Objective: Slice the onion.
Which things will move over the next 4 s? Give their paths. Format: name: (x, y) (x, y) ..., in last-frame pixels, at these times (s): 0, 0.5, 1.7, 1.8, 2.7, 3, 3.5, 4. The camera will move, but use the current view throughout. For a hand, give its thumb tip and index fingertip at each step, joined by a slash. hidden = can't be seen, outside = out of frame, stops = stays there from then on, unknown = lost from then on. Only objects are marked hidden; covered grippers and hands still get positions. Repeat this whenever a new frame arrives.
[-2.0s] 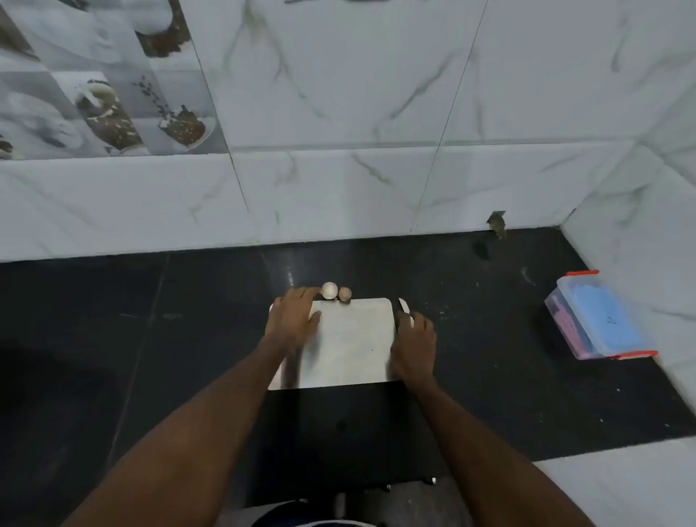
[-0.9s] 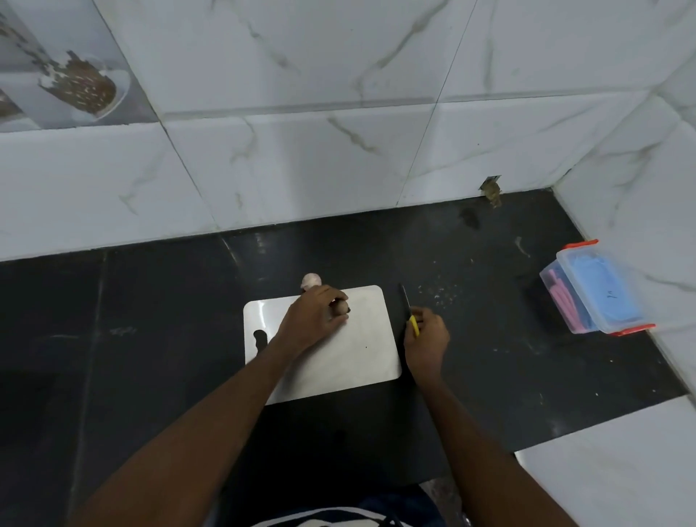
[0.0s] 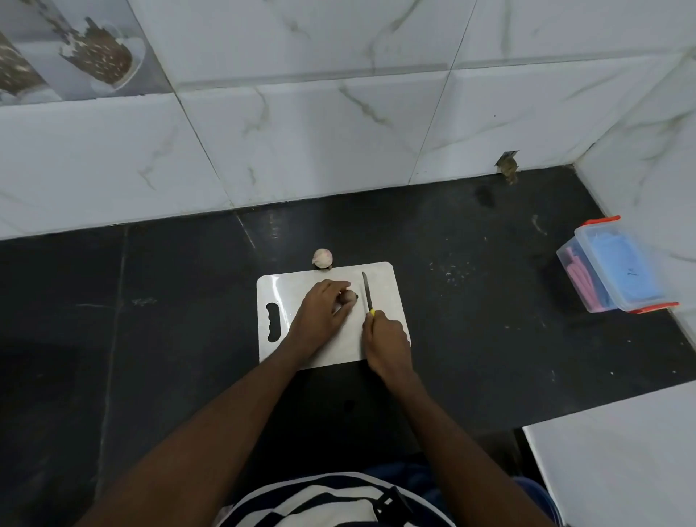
small reddish onion: (348, 297) (344, 295) (344, 294) (345, 294) (342, 297) stops
yellow-handled knife: (370, 304) (360, 308) (350, 299) (351, 300) (364, 323) (384, 312) (358, 318) (352, 317)
left hand: (351, 299)/(348, 287) (350, 299)/(347, 296) (349, 294)/(343, 290) (349, 296)/(344, 290) (352, 296)/(336, 296) (339, 307)/(336, 301) stops
right hand: (373, 313)/(376, 326) (362, 316)/(371, 325) (362, 315)/(362, 316) (362, 314)/(364, 319) (373, 331)/(378, 336) (395, 333)/(396, 330) (360, 327)/(369, 334) (353, 327)/(363, 335)

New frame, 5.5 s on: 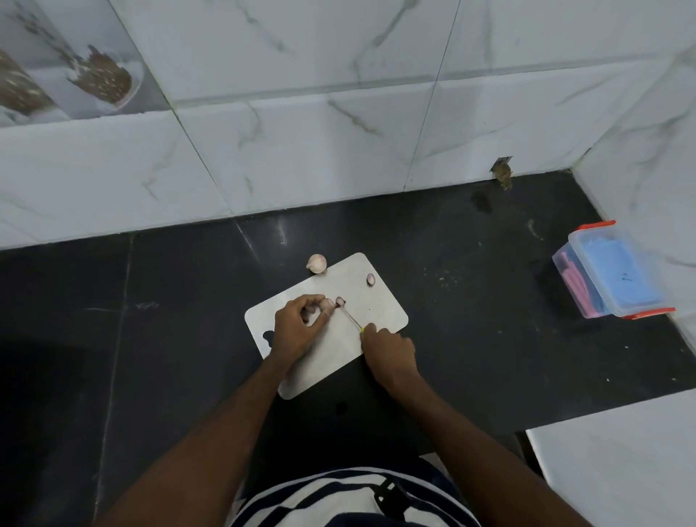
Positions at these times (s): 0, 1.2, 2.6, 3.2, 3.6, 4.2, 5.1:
small reddish onion: (325, 305) (315, 318) stops
larger pale pink onion: (316, 264) (316, 264) (338, 291) (341, 306) stops
yellow-handled knife: (358, 325) (379, 299) (380, 321) (358, 313) (355, 314) (350, 311) (354, 317)
left hand: (330, 308)/(323, 301) (321, 285)/(312, 273) (345, 298)/(335, 275) (346, 303)/(337, 295) stops
right hand: (371, 332)/(375, 335) (385, 307)/(390, 311) (385, 332)/(390, 328) (363, 323)/(372, 328) (359, 323)/(368, 326) (366, 323)/(365, 324) (360, 326)/(366, 328)

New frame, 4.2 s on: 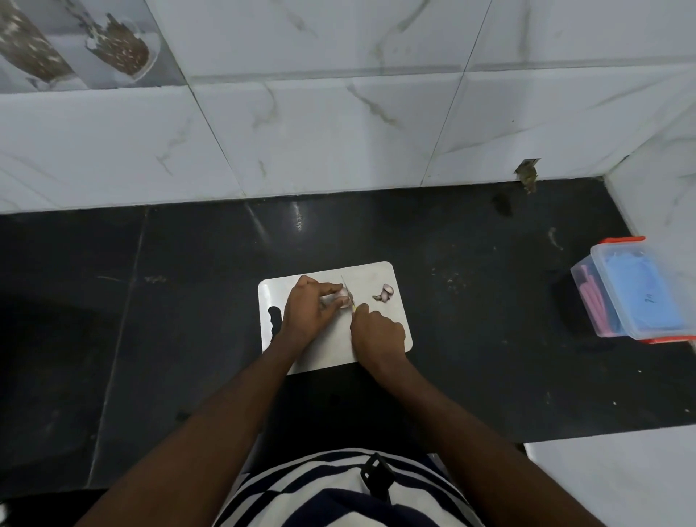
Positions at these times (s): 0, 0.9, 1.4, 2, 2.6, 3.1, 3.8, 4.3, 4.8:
yellow-handled knife: (352, 304) (356, 310) (359, 330) (378, 321) (366, 308) (353, 307) (346, 299) (351, 310) (369, 313)
left hand: (346, 294)/(344, 286) (349, 294)/(342, 285) (344, 296)/(336, 286) (347, 323)/(348, 305) (349, 307)/(346, 288) (345, 298)/(341, 286) (338, 296)/(337, 288) (334, 300)/(331, 290) (328, 310)/(329, 293)
right hand: (367, 318)/(366, 318) (360, 321)/(367, 323) (368, 344)/(370, 347) (382, 332)/(389, 335) (368, 317)/(378, 324) (359, 315)/(367, 319) (359, 309)/(357, 305) (357, 315)/(361, 318) (377, 322)/(380, 326)

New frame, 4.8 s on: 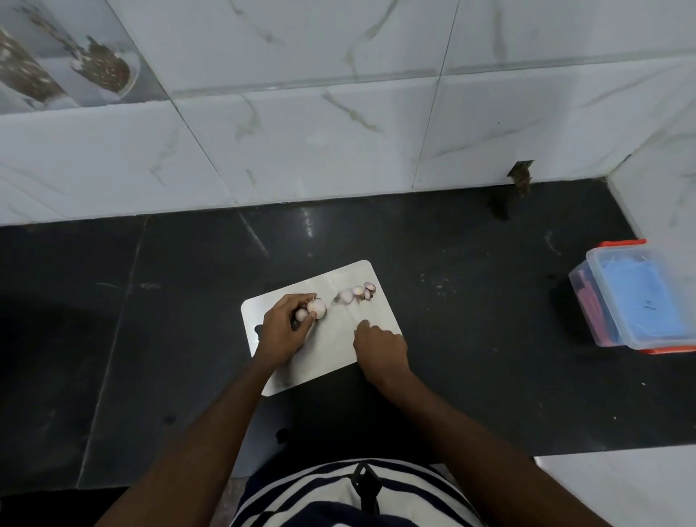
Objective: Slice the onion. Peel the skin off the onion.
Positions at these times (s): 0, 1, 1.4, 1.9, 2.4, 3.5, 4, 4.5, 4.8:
larger pale pink onion: (316, 309) (307, 302) (308, 310) (298, 298) (296, 302) (268, 295) (285, 305) (293, 291) (293, 287)
yellow-handled knife: (355, 319) (347, 317) (345, 309) (318, 300) (310, 297) (295, 293) (323, 284) (345, 285) (339, 297)
left hand: (313, 316)/(314, 299) (310, 317)/(306, 293) (314, 321)/(307, 303) (298, 305)/(305, 286) (295, 311)/(300, 287) (264, 298)/(270, 275) (282, 319)/(281, 287) (282, 299)/(298, 292) (288, 294)/(301, 283)
right hand: (362, 328)/(367, 332) (354, 328)/(362, 321) (346, 325)/(346, 330) (316, 309)/(318, 315) (302, 304)/(315, 318) (264, 308)/(278, 281) (299, 293)/(303, 298) (327, 293)/(330, 304) (319, 309)/(328, 316)

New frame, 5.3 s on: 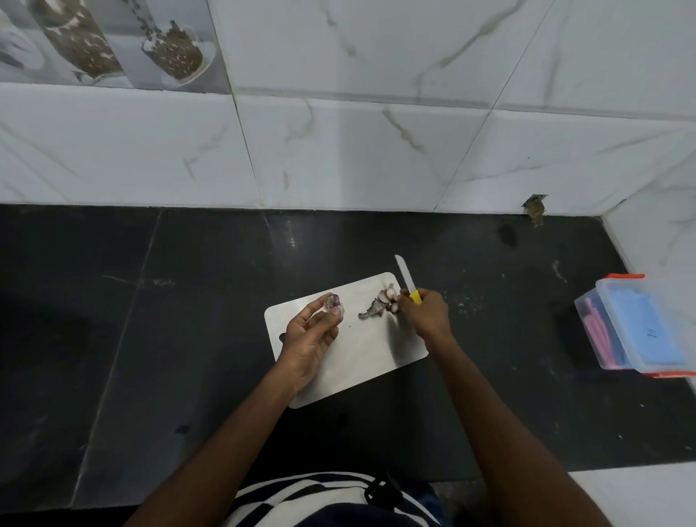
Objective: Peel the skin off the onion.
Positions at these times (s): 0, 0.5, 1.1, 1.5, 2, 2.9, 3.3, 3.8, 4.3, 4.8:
larger pale pink onion: (333, 304) (346, 305) (350, 302) (349, 299) (350, 296) (344, 296) (352, 298) (346, 310) (327, 300) (371, 308)
yellow-handled knife: (412, 290) (368, 298) (372, 307) (373, 310) (369, 313) (374, 322) (399, 316) (400, 334) (431, 313) (493, 259)
left hand: (340, 314)/(337, 299) (356, 323)/(344, 293) (348, 318)/(347, 283) (349, 311)/(345, 279) (350, 312)/(348, 279) (344, 309)/(339, 278) (355, 315)/(345, 281) (359, 325)/(344, 296) (340, 304)/(329, 292) (368, 308)/(363, 302)
right hand: (399, 295)/(402, 308) (383, 304)/(370, 322) (383, 302)/(384, 329) (375, 306)/(380, 329) (356, 303)/(369, 321) (349, 305)/(380, 328) (362, 299)/(369, 283) (364, 317)/(368, 297) (384, 322)/(388, 317) (388, 317)/(390, 298)

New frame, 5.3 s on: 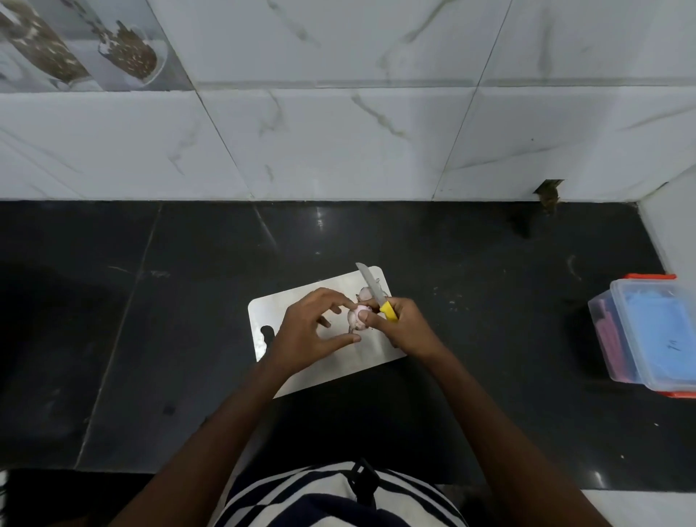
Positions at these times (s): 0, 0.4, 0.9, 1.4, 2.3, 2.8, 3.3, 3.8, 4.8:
larger pale pink onion: (360, 317) (347, 333) (321, 345) (324, 352) (341, 354) (345, 344) (350, 351) (349, 352) (348, 338)
yellow-handled knife: (382, 301) (380, 324) (343, 327) (321, 341) (348, 364) stops
left hand: (361, 333)/(352, 305) (358, 343)/(342, 329) (327, 353)/(311, 347) (328, 358)/(314, 347) (360, 364)/(335, 352) (358, 357)/(344, 334) (359, 366)/(346, 341) (362, 366)/(345, 345) (361, 336)/(353, 332)
right hand: (365, 315)/(364, 315) (349, 322)/(347, 331) (339, 325)/(346, 339) (331, 331)/(337, 351) (346, 346)/(341, 354) (350, 339)/(344, 344) (352, 353)/(346, 349) (352, 353)/(347, 349) (362, 318)/(363, 321)

